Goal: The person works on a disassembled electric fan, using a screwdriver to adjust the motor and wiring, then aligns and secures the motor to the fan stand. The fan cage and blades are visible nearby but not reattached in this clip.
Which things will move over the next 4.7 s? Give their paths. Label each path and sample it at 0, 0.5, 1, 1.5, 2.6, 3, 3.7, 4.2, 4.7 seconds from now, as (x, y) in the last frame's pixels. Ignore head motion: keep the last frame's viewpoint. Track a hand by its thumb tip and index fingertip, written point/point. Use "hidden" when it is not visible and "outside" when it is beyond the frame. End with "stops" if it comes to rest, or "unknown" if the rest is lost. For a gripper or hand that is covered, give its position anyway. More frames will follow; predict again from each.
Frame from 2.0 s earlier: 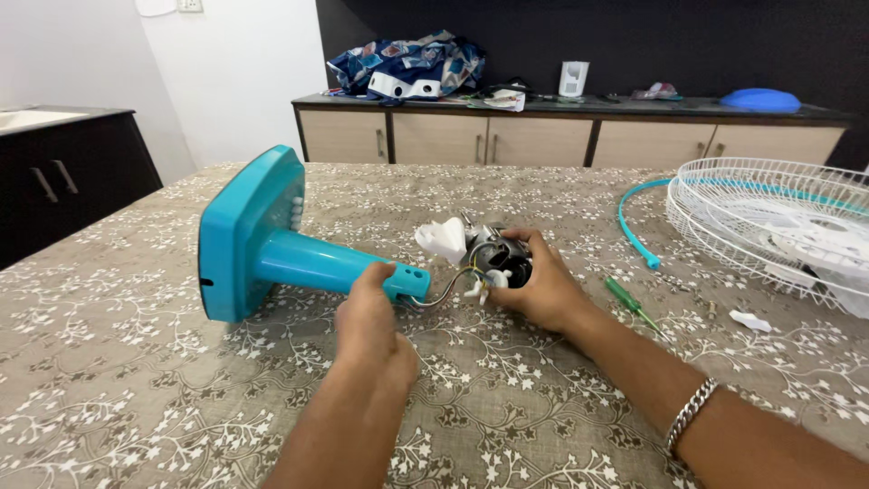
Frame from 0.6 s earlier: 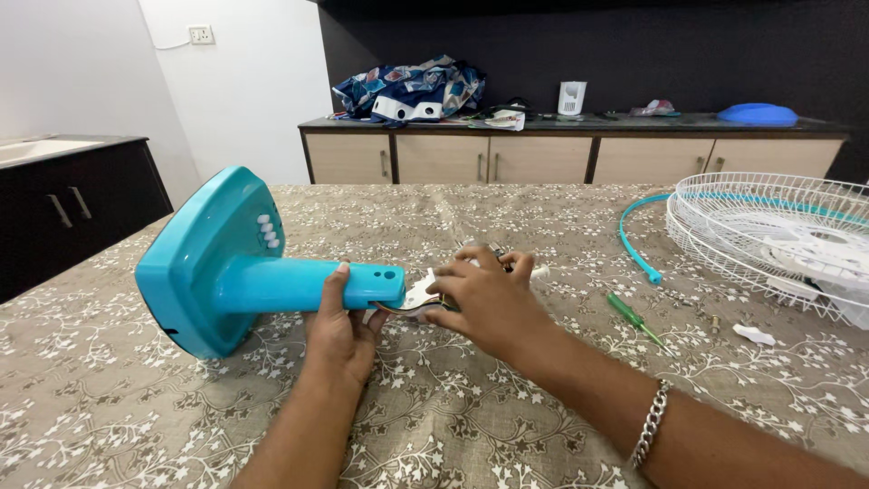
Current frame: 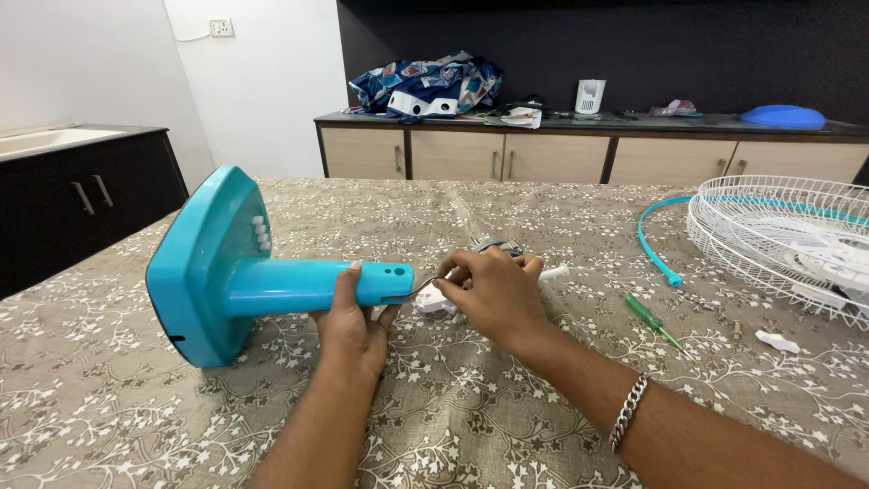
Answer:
turquoise fan stand: (248, 280) (252, 278) (247, 279) (254, 282) (265, 284) (256, 278) (279, 250) (289, 244) (285, 263)
fan motor with white bracket and wires: (492, 270) (492, 270) (492, 270) (492, 270) (504, 284) (509, 285) (535, 283) (543, 275) (544, 277)
left hand: (357, 269)/(332, 273) (358, 267)/(324, 271) (353, 260)/(318, 268) (361, 266)/(328, 270) (368, 279)/(368, 279) (367, 269)/(364, 265) (394, 269)/(396, 246) (406, 252)/(406, 228) (393, 259)/(399, 249)
right hand: (436, 287)/(440, 284) (433, 277)/(436, 276) (434, 300)/(427, 283) (425, 287)/(433, 270) (480, 263)/(505, 246) (506, 263)/(515, 242) (534, 285)/(546, 246) (542, 274)/(560, 241) (535, 286)/(554, 245)

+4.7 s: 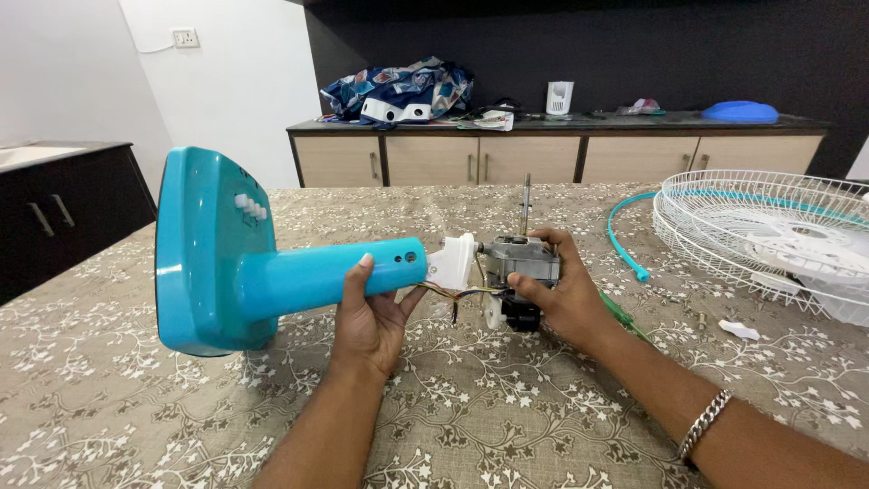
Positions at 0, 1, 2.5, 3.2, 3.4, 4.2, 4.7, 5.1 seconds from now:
turquoise fan stand: (255, 272) (274, 268) (269, 270) stops
green screwdriver: (625, 319) (625, 319) (617, 289) (468, 255) (457, 267) (451, 248) (598, 212) (487, 233)
left hand: (367, 262)/(373, 251) (396, 268)/(405, 261) (381, 275)/(397, 265) (385, 279)/(403, 261) stops
right hand: (511, 282)/(528, 240) (512, 279)/(528, 237) (606, 292)/(610, 294) (458, 259)/(467, 251) (438, 275)/(450, 265) (433, 258)/(446, 244) (580, 203)/(564, 213) (475, 240)/(476, 240)

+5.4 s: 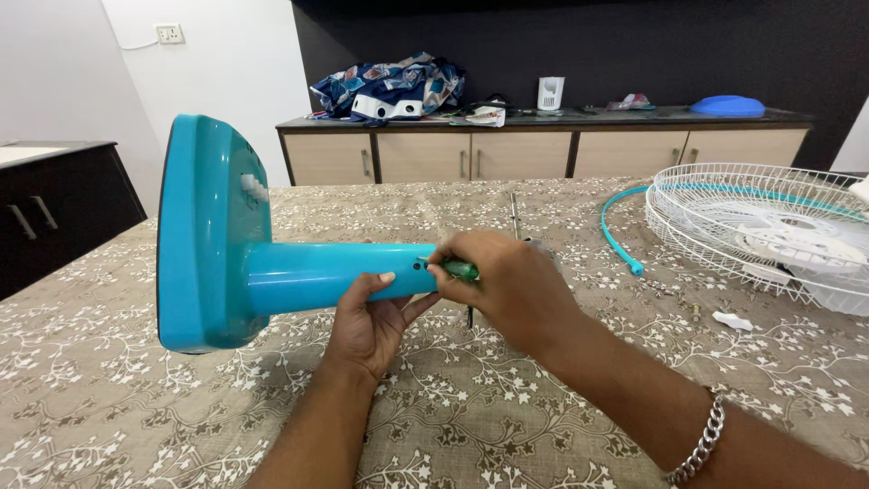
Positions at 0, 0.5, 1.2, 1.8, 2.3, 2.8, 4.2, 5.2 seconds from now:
turquoise fan stand: (255, 265) (254, 264) (255, 265) (241, 264) stops
green screwdriver: (455, 269) (447, 268) (433, 251) (461, 237) (432, 278) (427, 263) (430, 260) (532, 181)
left hand: (387, 275)/(398, 258) (388, 274)/(397, 257) (378, 272)/(400, 257) (368, 276)/(380, 258) (370, 279)/(357, 245) (372, 281)/(368, 249) (370, 280)/(375, 256) (371, 282)/(360, 243)
right hand: (431, 278)/(439, 263) (421, 284)/(434, 263) (418, 274)/(432, 248) (439, 239)/(446, 238) (414, 297)/(432, 275) (407, 281)/(423, 263) (407, 287)/(425, 261) (504, 194)/(515, 198)

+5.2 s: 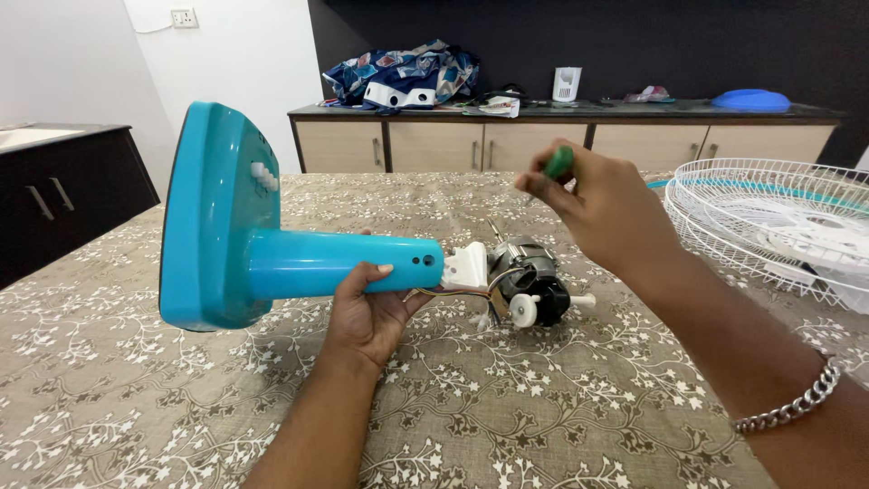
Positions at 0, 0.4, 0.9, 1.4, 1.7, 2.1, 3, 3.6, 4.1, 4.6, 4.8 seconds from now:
fan motor with white bracket and wires: (521, 281) (521, 281) (521, 281) (521, 281) (521, 281) (521, 281) (521, 281) (522, 282) (530, 279) (538, 275) (540, 275)
green screwdriver: (551, 171) (621, 284) (618, 300) stops
white wing-knob screw: (754, 321) (754, 321) (754, 321) (754, 321) (754, 319) (739, 225) (566, 210) (553, 229) (572, 228) (580, 229) (580, 230)
left hand: (385, 269)/(374, 230) (383, 270)/(374, 231) (384, 269)/(371, 225) (383, 268)/(374, 229) (383, 266)/(374, 228) (383, 269)/(372, 229) (383, 270)/(376, 232) (381, 270)/(371, 232) (378, 263)/(386, 241) (381, 263)/(388, 255) (383, 262)/(390, 253)
right hand: (523, 183)/(534, 187) (615, 290)/(607, 284) (688, 250)/(701, 250) (742, 300)/(757, 298) (743, 328)/(749, 311) (735, 237)/(734, 236) (527, 206)/(554, 211) (506, 256)/(553, 222) (521, 255)/(568, 220) (526, 250)/(579, 220) (526, 247)/(571, 224)

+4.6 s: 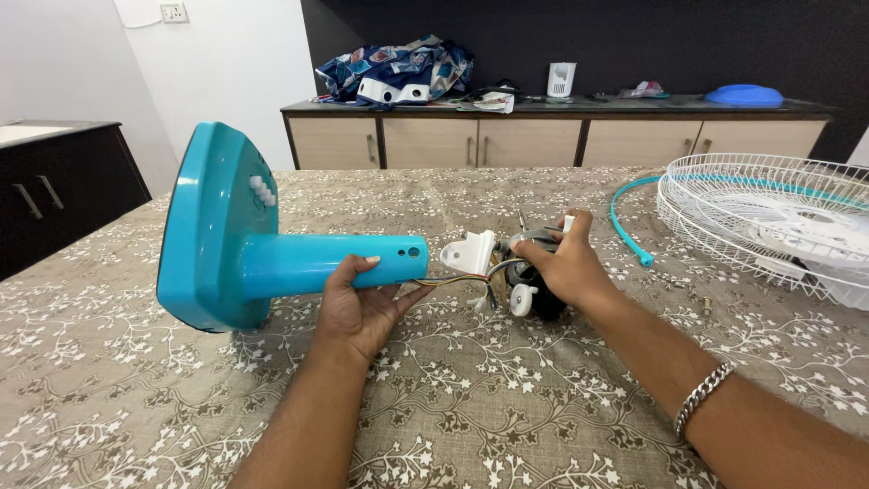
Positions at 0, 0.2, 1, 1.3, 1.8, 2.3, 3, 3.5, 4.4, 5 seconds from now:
turquoise fan stand: (255, 254) (257, 252) (246, 259) (242, 260) (254, 250) (246, 251) (248, 248) (253, 243) (250, 237) (248, 236)
fan motor with white bracket and wires: (527, 270) (528, 270) (527, 272) (475, 284) stops
white wing-knob screw: (568, 224) (566, 225) (560, 225) (518, 214) (433, 224) (440, 239) (433, 239) (426, 243) (416, 250) (413, 254)
left hand: (372, 260)/(379, 252) (373, 259)/(381, 249) (371, 258)/(375, 238) (373, 256)/(370, 237) (387, 260)/(368, 225) (380, 259)/(362, 225) (384, 261)/(358, 220) (389, 262)/(363, 219) (385, 261)/(368, 223) (378, 260)/(375, 239)
right hand: (517, 246)/(570, 215) (517, 243)/(562, 220) (543, 219)/(557, 213) (503, 224)/(497, 213) (427, 237)/(430, 216) (438, 254)/(443, 232) (431, 255)/(437, 232) (422, 257)/(430, 236) (408, 266)/(407, 236) (406, 291)/(427, 245)

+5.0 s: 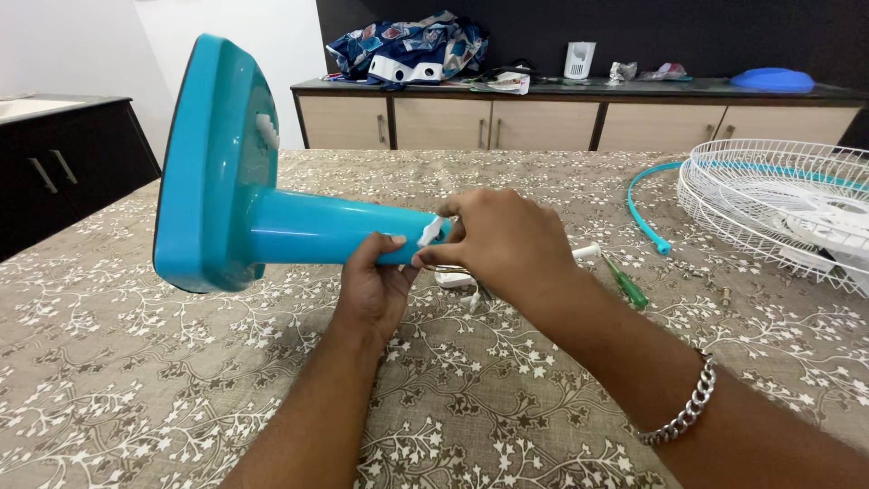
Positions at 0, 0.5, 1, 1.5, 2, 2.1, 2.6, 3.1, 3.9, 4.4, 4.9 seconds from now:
turquoise fan stand: (261, 209) (261, 209) (263, 210) (262, 209) (265, 206) (269, 202) (273, 199) (267, 208) (252, 228) (265, 229) (283, 217)
fan motor with white bracket and wires: (501, 259) (501, 259) (501, 259) (501, 259) (501, 259) (501, 259) (501, 259) (501, 259) (529, 251) (547, 250) (551, 253)
white wing-knob screw: (430, 231) (424, 226) (434, 231) (431, 226) (436, 224) (441, 224) (438, 228) (435, 232) (401, 221) (413, 229) (435, 239)
left hand: (392, 238)/(390, 217) (391, 236)/(394, 227) (396, 236)/(398, 220) (395, 238)/(398, 221) (400, 238)/(402, 223) (398, 239)/(402, 224) (402, 242)/(407, 230) (397, 242)/(404, 224) (374, 238)/(380, 227) (388, 243)/(399, 232) (405, 249)/(410, 233)
right hand: (422, 269)/(444, 223) (420, 245)/(451, 199) (422, 261)/(447, 228) (424, 251)/(433, 202) (418, 243)/(460, 252) (422, 245)/(464, 237) (424, 239)/(455, 233) (433, 230)/(472, 249) (507, 265)/(530, 207) (538, 249)/(562, 219) (542, 261)/(570, 220)

